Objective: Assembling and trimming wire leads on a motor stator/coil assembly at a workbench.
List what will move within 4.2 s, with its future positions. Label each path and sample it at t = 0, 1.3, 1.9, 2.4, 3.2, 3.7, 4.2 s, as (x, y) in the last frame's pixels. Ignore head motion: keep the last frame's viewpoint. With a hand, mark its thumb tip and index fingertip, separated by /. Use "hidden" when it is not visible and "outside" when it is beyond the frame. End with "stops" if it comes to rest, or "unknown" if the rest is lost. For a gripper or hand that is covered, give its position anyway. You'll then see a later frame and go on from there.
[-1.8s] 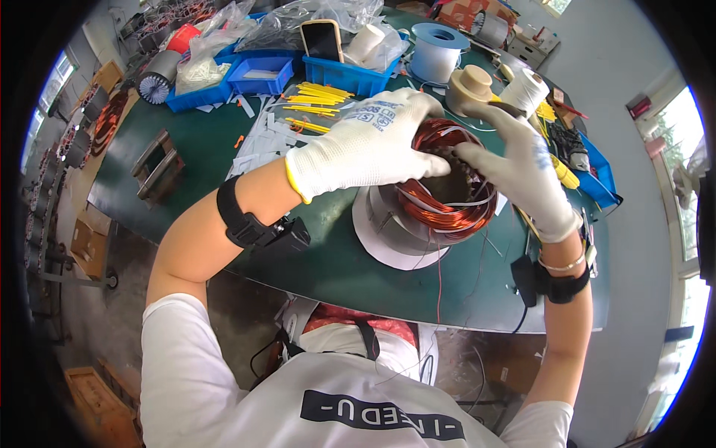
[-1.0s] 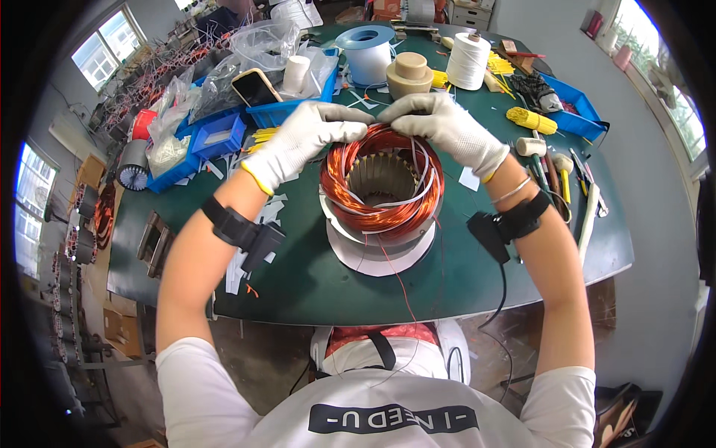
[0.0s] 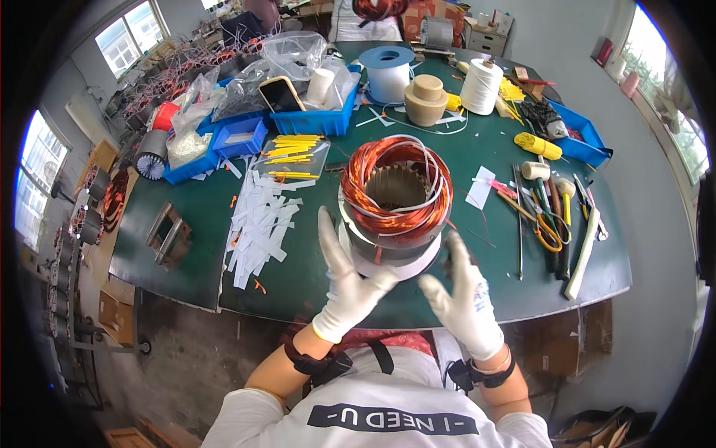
left hand: (397, 266)/(332, 211) (275, 49)/(316, 55) (91, 304)/(136, 284) (102, 230)/(97, 208) (346, 112)/(354, 124) (245, 14)/(280, 12) (188, 155)/(196, 136)
right hand: (421, 284)/(447, 246) (390, 94)/(387, 80) unknown

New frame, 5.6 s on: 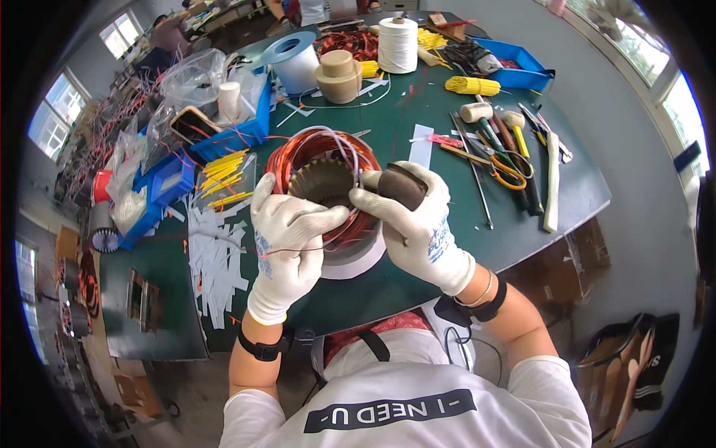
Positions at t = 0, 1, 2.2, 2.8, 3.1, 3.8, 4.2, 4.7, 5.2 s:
length of white binding cord: (341, 104) (313, 109) outside (380, 93) (438, 117) outside outside (405, 0) (406, 87)
left hand: (316, 229)/(345, 214) (345, 245)/(355, 215) (337, 237)/(354, 213) (333, 237)/(348, 215) (328, 237)/(347, 216) (330, 250)/(344, 224) (328, 237)/(346, 221) (324, 238)/(339, 227) (325, 237)/(339, 229)
right hand: (386, 211)/(361, 194) (332, 116)/(326, 110) outside (407, 45)/(408, 48) (479, 85)/(477, 86) outside outside outside (407, 38)/(401, 24)

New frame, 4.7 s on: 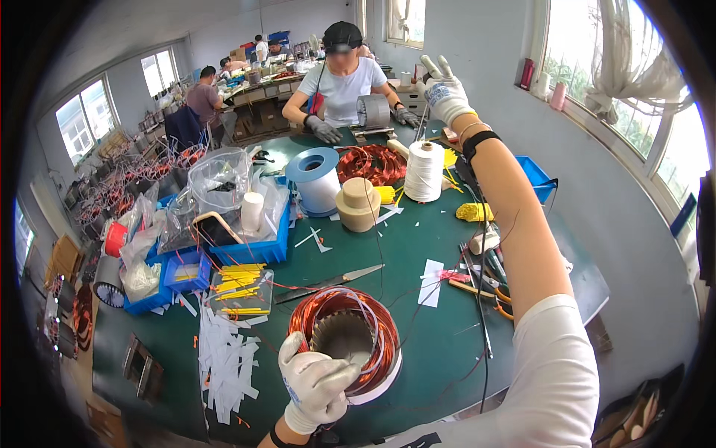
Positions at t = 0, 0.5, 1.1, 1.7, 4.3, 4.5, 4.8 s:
motor stator with copper windings: (345, 342) (344, 336) (339, 342) (372, 375) stops
spool of white binding cord: (424, 171) (422, 176) (426, 185) (343, 11) (440, 181) stops
length of white binding cord: (423, 121) (417, 211) (414, 214) (458, 262) outside (468, 362) (364, 444)
left hand: (341, 382)/(354, 374) (343, 384)/(354, 375) (337, 380)/(352, 372) (426, 145)/(405, 69) unknown
right hand: (427, 96)/(423, 86) (421, 161)/(417, 145) (426, 181)/(442, 148) outside (573, 72)/(561, 70) (572, 70)/(557, 70) (561, 158)/(563, 117)

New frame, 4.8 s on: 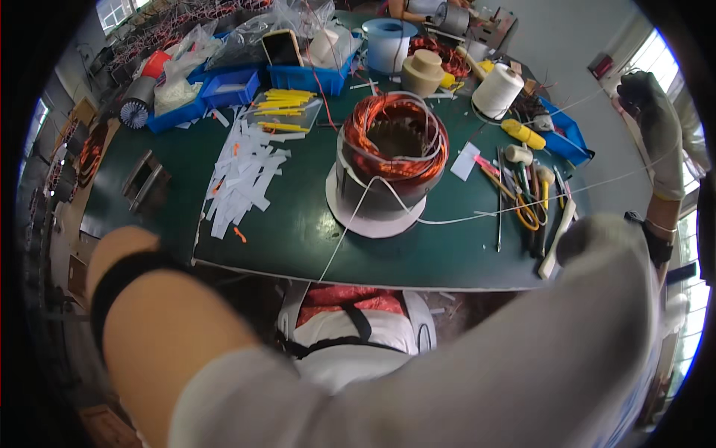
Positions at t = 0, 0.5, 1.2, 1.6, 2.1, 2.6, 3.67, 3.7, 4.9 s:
scissors with yellow and green handles: (526, 206) (526, 206) (525, 208) (540, 185) (539, 101) (554, 85) (541, 210) stops
length of white binding cord: (420, 221) (477, 268) (510, 230) (493, 227) (494, 226) (484, 228) (521, 259) (516, 263) (475, 379)
left hand: outside/(329, 403) (603, 81)/(612, 129) (559, 49)/(548, 58) (542, 36)/(534, 42) (506, 19)/(507, 24) (488, 28)/(490, 31) unknown
right hand: (620, 100)/(629, 79) (601, 172)/(593, 168) (531, 213)/(534, 213) (534, 197)/(545, 191) (553, 91)/(515, 96) (572, 78)/(540, 80) (580, 107)/(594, 88) (610, 124)/(614, 108) (502, 218)/(495, 209)

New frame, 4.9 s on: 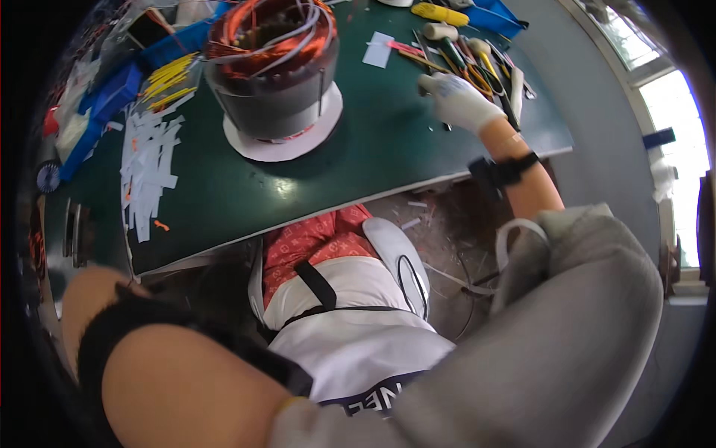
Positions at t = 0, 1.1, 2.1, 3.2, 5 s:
length of white binding cord: (475, 289) (288, 220) (268, 217) (251, 214) (256, 216)
left hand: (251, 291)/(259, 266) (332, 333)/(355, 277) (257, 166)/(258, 167) (249, 171)/(250, 171) (243, 164)/(244, 165)
right hand: (435, 96)/(423, 89) (421, 97)/(415, 87) (409, 88)/(407, 78) (304, 265)/(290, 245) unknown

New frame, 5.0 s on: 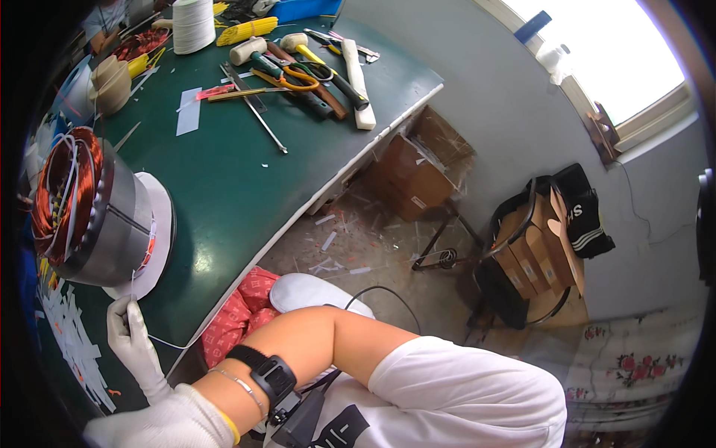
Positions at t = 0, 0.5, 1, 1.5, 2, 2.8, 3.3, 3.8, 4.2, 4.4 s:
length of white binding cord: (168, 343) (164, 342) (180, 343) (177, 335) (164, 360) (143, 306) (161, 309) (181, 311) (186, 313) (191, 315)
thin metal lacing needle: hidden hidden hidden (116, 405) (128, 323) (167, 356) (148, 312) (171, 323) (175, 328) (179, 333)
left hand: (129, 304)/(132, 303) (125, 302)/(127, 299) (144, 300)/(144, 299) (138, 300)/(139, 301) (125, 334)/(125, 310) (158, 357)/(169, 340) (164, 327)/(169, 302) (181, 341)/(182, 322) (188, 345)/(182, 330) (190, 348)/(179, 334)

